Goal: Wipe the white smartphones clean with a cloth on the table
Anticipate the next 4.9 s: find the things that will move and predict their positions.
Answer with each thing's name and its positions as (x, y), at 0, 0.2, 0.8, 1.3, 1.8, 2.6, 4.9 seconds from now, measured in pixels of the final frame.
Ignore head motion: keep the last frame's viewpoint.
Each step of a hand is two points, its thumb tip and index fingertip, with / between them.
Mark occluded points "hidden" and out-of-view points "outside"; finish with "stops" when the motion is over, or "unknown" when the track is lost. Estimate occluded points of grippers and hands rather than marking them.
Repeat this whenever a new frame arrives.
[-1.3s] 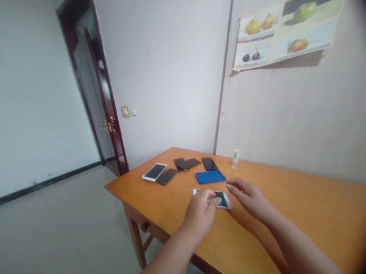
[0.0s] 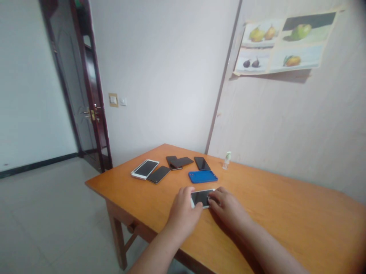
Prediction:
white smartphone: (202, 199) (203, 199) (202, 200) (204, 200) (201, 199) (203, 199) (198, 216)
left hand: (198, 203)/(195, 189) (202, 212)/(193, 187) (198, 211)/(195, 193) (198, 211)/(193, 192) (197, 212)/(193, 189) (196, 211)/(191, 187) outside
right hand: (212, 199)/(209, 201) (216, 198)/(212, 195) (206, 210)/(202, 199) (201, 212)/(195, 201) (201, 206)/(197, 197) (201, 210)/(194, 198) outside

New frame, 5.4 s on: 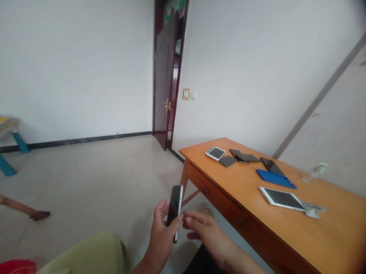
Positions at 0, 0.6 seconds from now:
black smartphone with silver edge: (175, 212) (191, 211)
left hand: (176, 214)/(165, 202) (195, 222)/(183, 203)
right hand: (186, 219)/(181, 217) (199, 213)/(195, 222)

